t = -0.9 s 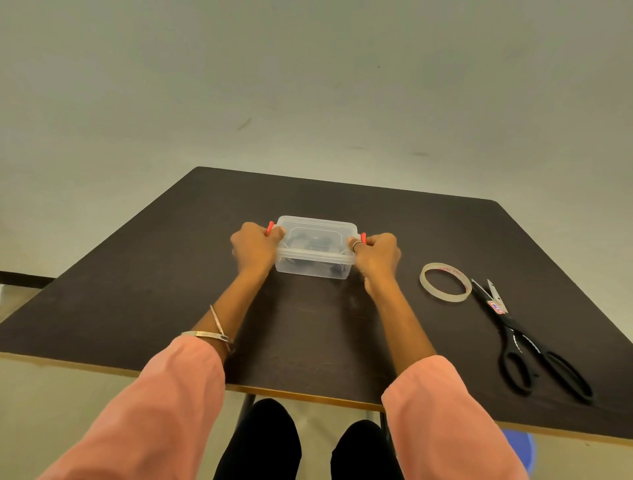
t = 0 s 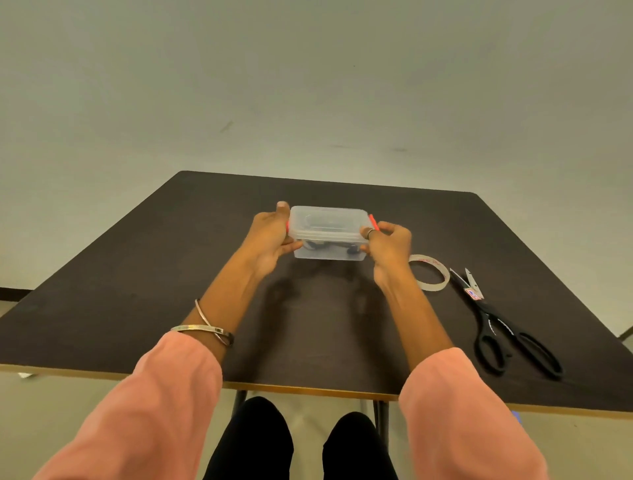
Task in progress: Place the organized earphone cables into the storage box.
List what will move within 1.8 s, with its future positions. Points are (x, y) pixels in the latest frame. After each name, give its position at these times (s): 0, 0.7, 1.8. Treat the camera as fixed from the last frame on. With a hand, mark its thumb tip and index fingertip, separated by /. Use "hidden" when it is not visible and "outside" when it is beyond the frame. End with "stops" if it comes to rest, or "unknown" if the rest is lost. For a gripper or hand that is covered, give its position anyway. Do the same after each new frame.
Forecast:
clear plastic storage box with red latches: (330, 233) (477, 225) (482, 232)
left hand: (285, 202)/(302, 217) (429, 186)/(438, 217) (448, 299)/(425, 247)
right hand: (364, 229)/(376, 224) (511, 223)/(524, 221) (472, 293)/(491, 294)

